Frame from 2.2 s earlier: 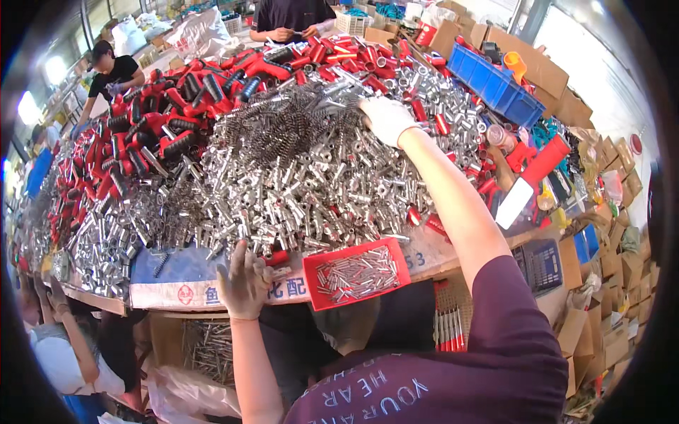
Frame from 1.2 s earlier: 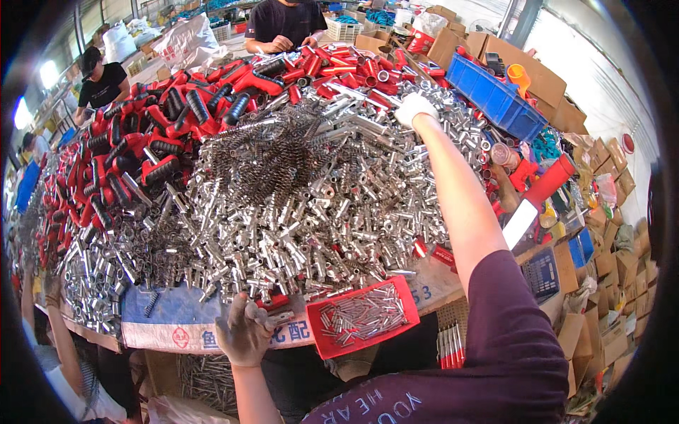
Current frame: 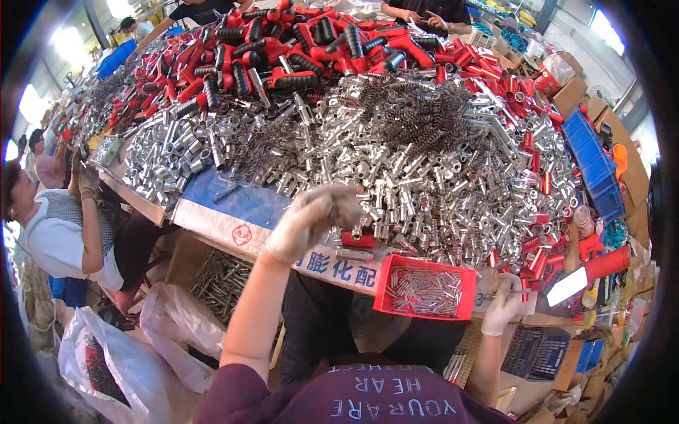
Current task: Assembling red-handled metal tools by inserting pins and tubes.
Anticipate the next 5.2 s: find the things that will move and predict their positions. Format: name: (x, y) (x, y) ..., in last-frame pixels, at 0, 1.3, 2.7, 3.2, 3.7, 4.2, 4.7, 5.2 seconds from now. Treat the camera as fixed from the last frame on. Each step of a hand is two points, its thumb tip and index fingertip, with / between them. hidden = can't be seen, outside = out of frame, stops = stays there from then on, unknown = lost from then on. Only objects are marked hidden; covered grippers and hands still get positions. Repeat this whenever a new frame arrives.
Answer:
thin steel plunger rod: hidden hidden hidden hidden (486, 305) (475, 320) (403, 260) hidden
slotted steel inner tube: hidden hidden hidden (413, 50) (437, 304) (441, 320) (424, 305) (413, 298)
left hand: (325, 198)/(357, 189) (289, 114)/(283, 117) (395, 58)/(392, 57) (417, 58)/(399, 52) (439, 317)/(442, 293) (437, 326)/(443, 307) (425, 293)/(429, 284) (406, 270)/(413, 263)
right hand: (508, 279)/(498, 281) (502, 281)/(489, 283) (504, 298)/(479, 302) (502, 294)/(479, 294) (524, 289)/(507, 285) (471, 334)/(461, 285) (421, 333)/(418, 328) (427, 329)/(407, 347)

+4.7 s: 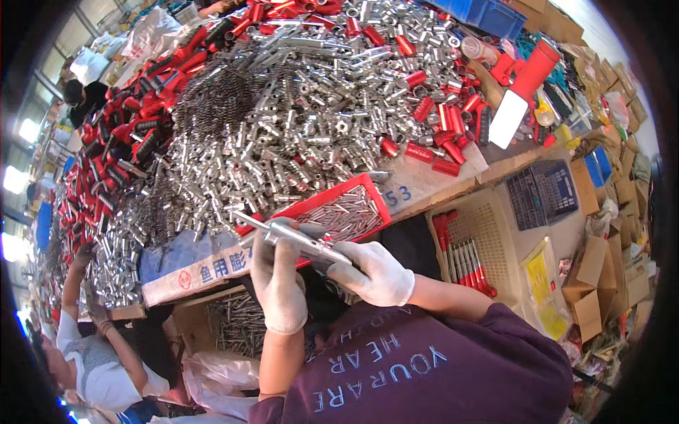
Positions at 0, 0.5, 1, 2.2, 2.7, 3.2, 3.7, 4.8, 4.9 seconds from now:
slotted steel inner tube: (308, 244) (301, 243) (300, 238) (179, 192) (123, 177) (255, 177) (328, 265) (181, 203) (158, 195)
left hand: (284, 236)/(293, 224) (264, 227)/(278, 215) (274, 227)/(288, 215) (186, 213)/(176, 199) (133, 176)/(133, 176) (279, 192)/(278, 187) (325, 284)/(323, 254) (185, 209)/(198, 218) (166, 197)/(175, 203)
right hand: (328, 269)/(333, 264) (343, 260)/(341, 286) (334, 263)/(327, 273) (361, 223)/(351, 227) (344, 231)/(337, 239) (327, 207)/(310, 197) (350, 273)/(341, 254) (402, 175)/(404, 167) (395, 185)/(398, 175)

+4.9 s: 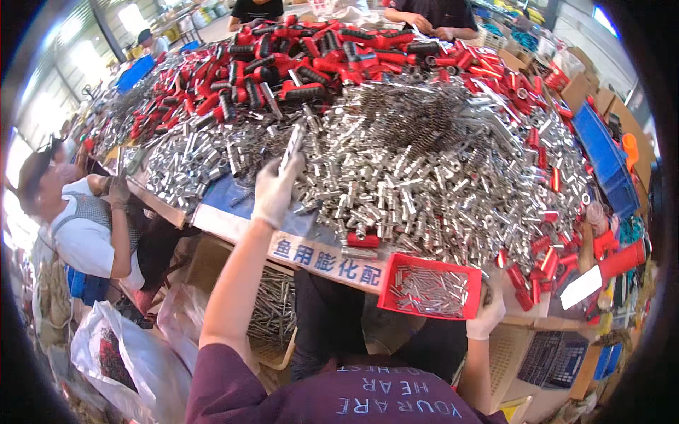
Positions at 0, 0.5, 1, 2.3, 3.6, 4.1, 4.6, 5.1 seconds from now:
slotted steel inner tube: (291, 148) (315, 108) (274, 69) (404, 306) (422, 339) (427, 324) (414, 322) (394, 344)
wide chrome outer tube: hidden hidden (294, 82) (482, 306) (445, 329) (474, 317) (466, 313) (441, 330)
left hand: (300, 157)/(300, 167) (312, 121)/(302, 121) (294, 79)/(283, 80) (395, 315)/(391, 307) (436, 345)/(436, 323) (412, 330)/(408, 331) (409, 328)/(408, 320) (417, 315)/(417, 345)
right hand: (481, 286)/(487, 279) (469, 290)/(479, 289) (475, 286)/(481, 281) (497, 300)/(497, 295) (469, 309)/(449, 317) (515, 302)/(491, 312) (507, 299)/(482, 311) (480, 306)/(464, 313)

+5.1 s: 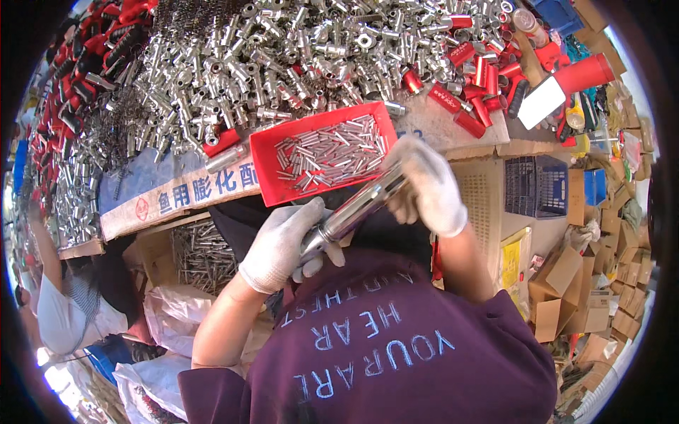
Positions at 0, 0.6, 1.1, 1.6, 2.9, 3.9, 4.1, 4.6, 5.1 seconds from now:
slotted steel inner tube: (310, 246) (331, 253) (302, 243) (275, 233) (294, 212) (322, 192) (324, 185) (391, 187) (366, 201)
wide chrome outer tube: (364, 202) (362, 206) (350, 192) (290, 163) (330, 147) (368, 120) (357, 122) (407, 109) (359, 109)
left hand: (319, 197)/(344, 234) (349, 207)/(358, 208) (336, 220)/(338, 206) (275, 193)/(285, 181) (314, 198)/(316, 180) (342, 195)/(337, 192) (338, 185)/(334, 185) (259, 150)/(248, 151) (230, 146)/(203, 145)
right hand: (404, 151)/(390, 168) (371, 178)/(364, 188) (367, 169)/(354, 174) (350, 136)/(357, 132) (319, 176)/(306, 149) (360, 151)/(373, 75) (356, 149)/(361, 81) (427, 105)/(394, 108) (379, 101)/(334, 128)

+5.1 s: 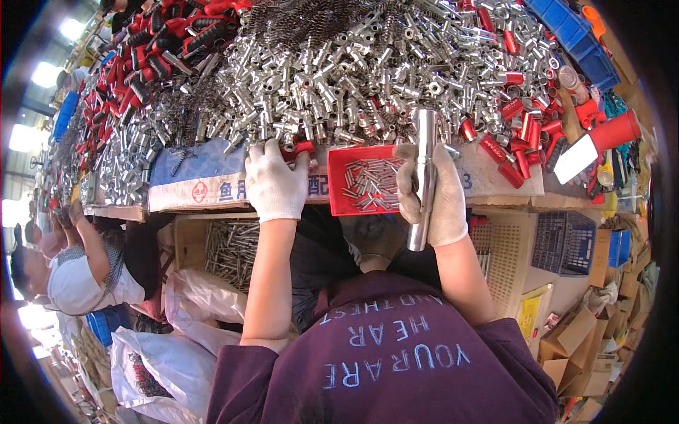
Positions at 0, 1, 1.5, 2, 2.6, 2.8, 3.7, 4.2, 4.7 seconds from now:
slotted steel inner tube: (419, 225) (411, 230) (411, 234) (410, 238) hidden hidden hidden hidden hidden
wide chrome outer tube: (425, 146) (395, 157) (392, 159) (386, 166) (390, 211) (395, 208) (412, 198) (419, 206) (415, 213)
red metal sleeve: (298, 149) (294, 145) (310, 158) (318, 147) (373, 180) (401, 172) (402, 170) (414, 179) (401, 178)
red and black pistol-grip handle: hidden hidden hidden hidden hidden hidden hidden outside (199, 3)
left hand: (301, 155)/(276, 148) (264, 140)/(308, 141) (282, 146)/(341, 148) (297, 141)/(344, 142) (362, 188)/(362, 137) (382, 163)/(394, 139) (389, 133)/(376, 134) (221, 15)/(212, 8) (208, 9)/outside
right hand: (443, 143)/(402, 158) (400, 166)/(384, 182) (394, 171)/(380, 187) (379, 192)/(376, 198) (362, 221)/(356, 194) (380, 190)/(383, 170) (384, 198)/(393, 171) (392, 205)/(398, 183) (380, 201)/(395, 166)

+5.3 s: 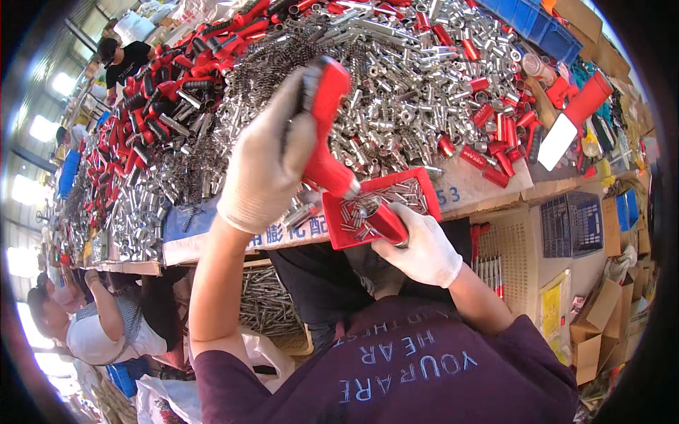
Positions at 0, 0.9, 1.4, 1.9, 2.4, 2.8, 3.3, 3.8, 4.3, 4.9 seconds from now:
slotted steel inner tube: hidden (423, 310) (415, 310) (406, 310) (410, 313) (413, 317) (398, 281) (384, 249) (371, 209) (377, 199)
wide chrome outer tube: (402, 243) (403, 267) (389, 229) (379, 260) (396, 230) (391, 259) (408, 236) (432, 231) (421, 211) (421, 204)
red metal sleeve: (384, 220) (379, 244) (375, 206) (354, 236) (382, 207) (376, 227) (403, 208) (475, 215) (464, 218) (460, 209)
red and black pistol-grip handle: (324, 122) (311, 173) (328, 142) (319, 128) (374, 120) (372, 117) (402, 116) (510, 204) (499, 226) (492, 218)
small steel nozzle fitting: hidden hidden hidden hidden hidden hidden hidden (290, 187) (337, 207) (342, 198)
left hand: (306, 113)/(300, 74) (272, 197)/(330, 140) (295, 117)/(334, 119) (282, 127)/(334, 127) (328, 95)/(371, 111) (334, 102)/(388, 120) (385, 107)/(399, 123) (292, 193)/(280, 182) (341, 217)/(336, 206) (164, 209)/(158, 205)
right hand: (379, 245)/(383, 212) (379, 292)/(365, 281) (366, 226)/(373, 201) (356, 278)/(347, 272) (357, 255)/(363, 257) (380, 257)/(382, 278) (372, 251)/(378, 254) (433, 229)/(397, 236) (418, 208)/(389, 194) (414, 199)/(393, 184)

